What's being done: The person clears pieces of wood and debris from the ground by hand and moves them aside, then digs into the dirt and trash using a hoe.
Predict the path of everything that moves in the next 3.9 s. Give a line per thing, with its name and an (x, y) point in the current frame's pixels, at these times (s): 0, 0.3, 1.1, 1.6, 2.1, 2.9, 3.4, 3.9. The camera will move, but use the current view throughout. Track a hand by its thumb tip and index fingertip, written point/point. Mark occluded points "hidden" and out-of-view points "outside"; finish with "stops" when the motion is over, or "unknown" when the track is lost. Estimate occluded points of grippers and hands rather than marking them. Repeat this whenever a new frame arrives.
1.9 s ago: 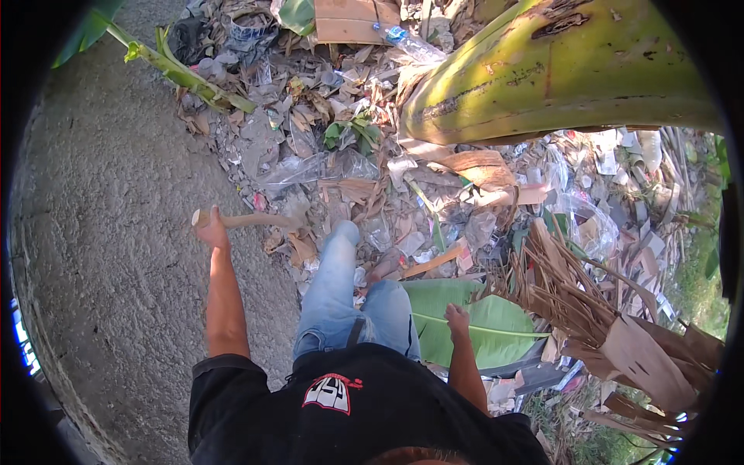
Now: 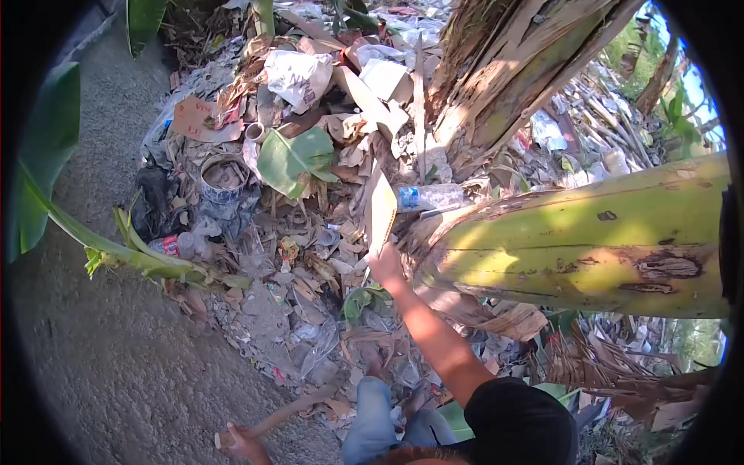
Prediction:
wooden-handled hoe: (277, 418) (291, 419) (328, 417) (314, 425) (303, 421) (307, 424) (314, 432) (303, 429)
flat tan board piece: (380, 212) (438, 323) hidden hidden hidden hidden hidden hidden
left hand: (228, 423)/(232, 429) (240, 422)/(247, 427) (305, 407)/(296, 406) (312, 414)/(295, 415) (311, 412)/(292, 413) (312, 417)/(297, 417) (318, 426)/(316, 425) (305, 423)/(301, 423)
right hand: (374, 247)/(380, 240) (433, 350)/(432, 338) (561, 415)/(564, 407) (520, 460)/(530, 441) unknown

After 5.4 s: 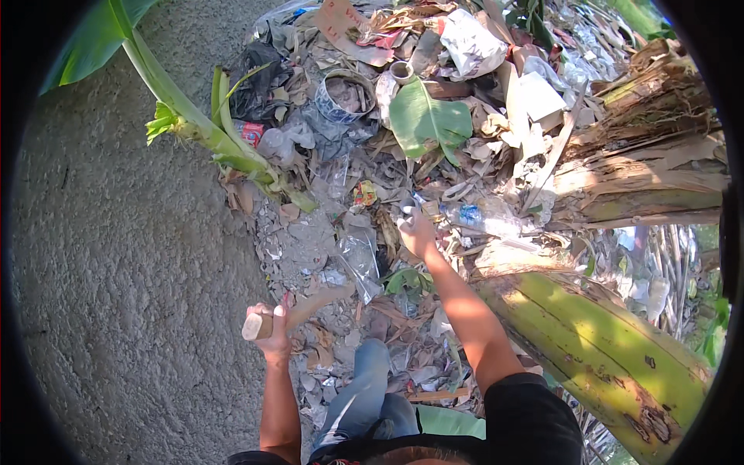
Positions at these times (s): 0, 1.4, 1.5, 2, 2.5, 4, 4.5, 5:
wooden-handled hoe: (302, 312) (315, 320) (326, 324) (355, 336) (369, 347) (333, 361) stops
round blue-and-white container: (344, 98) (435, 295) (453, 338) (478, 462) outside hidden hidden hidden
left hand: (280, 308)/(270, 313) (267, 320)/(268, 329) (273, 324)/(275, 332) (356, 315)/(342, 312) (403, 327)/(386, 317) (323, 363)/(318, 357) stops
right hand: (402, 222)/(409, 210) (430, 327)/(431, 321) (439, 361)/(441, 356) (443, 454)/(450, 451) outside unknown

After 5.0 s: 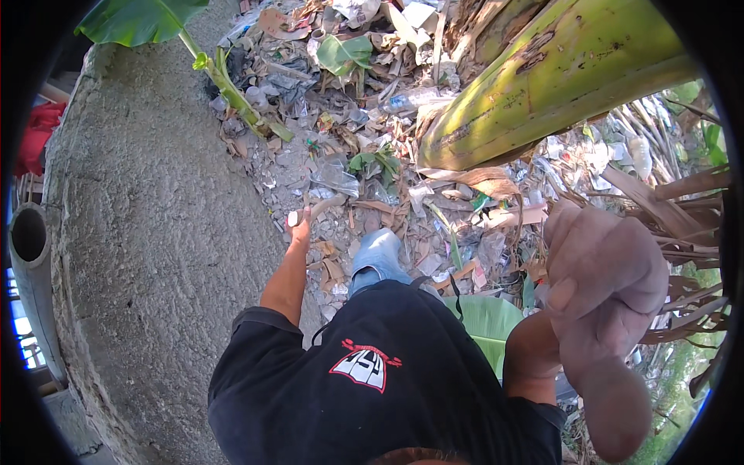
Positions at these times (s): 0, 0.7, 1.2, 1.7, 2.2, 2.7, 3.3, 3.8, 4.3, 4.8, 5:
wooden-handled hoe: (321, 207) (324, 201) (325, 205) (336, 203) (336, 202) (334, 204) (326, 207) stops
left hand: (311, 209)/(307, 211) (312, 196)/(310, 197) (304, 201)/(302, 199) (304, 196)/(306, 195) (303, 195)/(304, 194) (304, 197)/(304, 195) (316, 201)/(312, 198) (323, 203)/(319, 202) (330, 203)/(323, 203) (329, 207)/(325, 209) (328, 207)/(326, 209)
right hand: (577, 336)/(568, 297) (477, 327)/(475, 335) (484, 307)/(482, 314) (470, 323)/(466, 326) (468, 329)/(462, 332) (471, 325)/(467, 327) (473, 321)/(472, 328) (481, 306)/(480, 312) (485, 259)/(492, 260) (509, 108)/(574, 114) (517, 79)/(587, 92)

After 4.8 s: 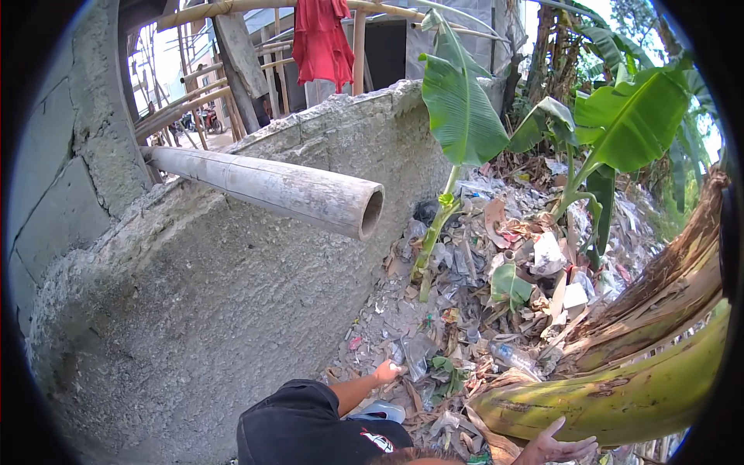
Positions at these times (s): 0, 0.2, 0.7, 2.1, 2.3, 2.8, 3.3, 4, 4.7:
wooden-handled hoe: (399, 369) (398, 369) (401, 370) (411, 374) (410, 374) (410, 375) (403, 379) (383, 394) (412, 332)
clear plastic bag: (418, 355) (418, 355) (418, 355) (418, 355) (418, 355) (418, 355) (418, 355) (418, 355) (451, 334)
left hand: (402, 369)/(397, 367) (401, 369)/(398, 368) (402, 370)/(398, 366) (411, 376)/(407, 373) (411, 378)/(407, 374) (404, 381)/(401, 377) (388, 396)/(387, 388) (333, 438)/(333, 422) (373, 395)/(373, 394)
right hand: (563, 413)/(593, 436) (582, 400)/(611, 426) (589, 385)/(617, 406) (602, 399)/(630, 421) (602, 400)/(631, 421) (594, 409)/(623, 430) (408, 419)/(404, 424) (370, 394)/(371, 396) (398, 342)/(412, 341)

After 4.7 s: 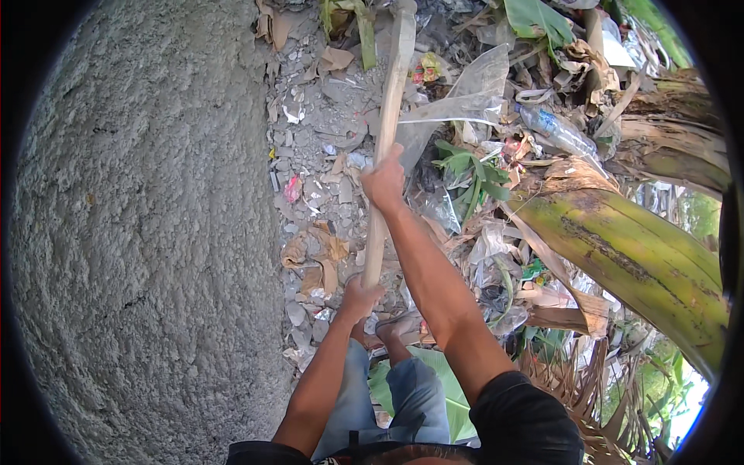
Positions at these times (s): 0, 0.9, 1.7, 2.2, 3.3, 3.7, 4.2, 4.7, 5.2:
wooden-handled hoe: (387, 134) (477, 149) (402, 201) (336, 204) (348, 198) (353, 205) (364, 207) (415, 269) (456, 147)
dusty strip of wood: hidden (373, 162) (373, 162) (373, 162) (483, 315) hidden hidden hidden hidden
clear plastic bag: (456, 107) (465, 197) (465, 197) (465, 197) (465, 197) (465, 197) (465, 197) (442, 248) (411, 217)
left hand: (384, 291)/(379, 281) (408, 298)/(396, 283) (377, 367)/(367, 357) (335, 360)/(327, 349) (325, 358)/(315, 350) (339, 354)/(328, 346) (375, 356)/(366, 343) (426, 412)/(420, 402) (408, 299)/(397, 289)
right hand: (371, 169)/(398, 152) (444, 180)/(461, 174) (374, 264)/(389, 253) (371, 193)/(374, 195) (488, 348)/(496, 347) (551, 418)/(554, 424) (348, 206)/(350, 212) (405, 292)/(409, 296) (433, 160)/(446, 160)

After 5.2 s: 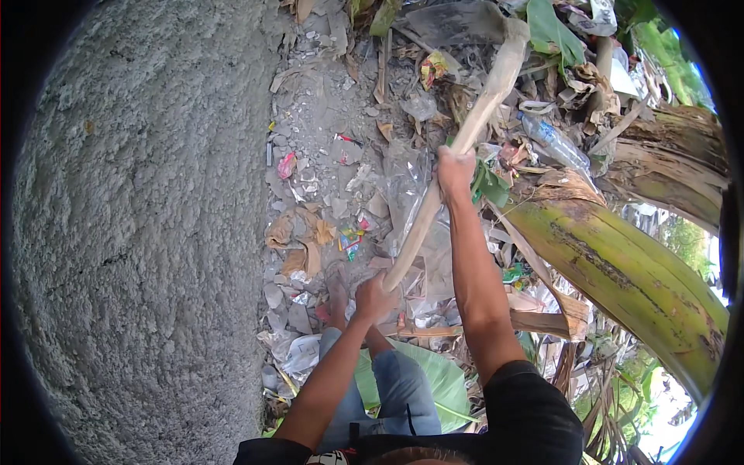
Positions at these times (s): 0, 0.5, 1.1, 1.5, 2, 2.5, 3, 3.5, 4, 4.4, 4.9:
wooden-handled hoe: (463, 142) (417, 222) (373, 167) (401, 249) (355, 130) (386, 223) (363, 178) (417, 231) (398, 186) (420, 249) (425, 173)
yellow and red wrapper: (432, 70) (432, 70) (432, 70) (432, 70) (432, 70) (432, 70) (432, 70) (432, 70) (420, 121) (419, 180) (407, 163)
left hand: (398, 287)/(387, 275) (395, 358)/(387, 351) (391, 312)/(386, 312) (414, 391)/(407, 392) (365, 278)/(359, 274) (399, 372)/(393, 370) (388, 314)/(382, 313) (405, 385)/(398, 381) (394, 329)/(387, 325) (402, 399)/(394, 392) (419, 310)/(415, 307)
right hand: (440, 150)/(451, 153) (397, 242)/(413, 238) (363, 185)/(379, 176) (391, 281)/(402, 271) (342, 150)/(359, 141) (373, 260)/(385, 248) (352, 194)/(367, 186) (398, 271)/(408, 262) (385, 203)/(402, 193) (399, 283)/(410, 272) (415, 180)/(431, 175)

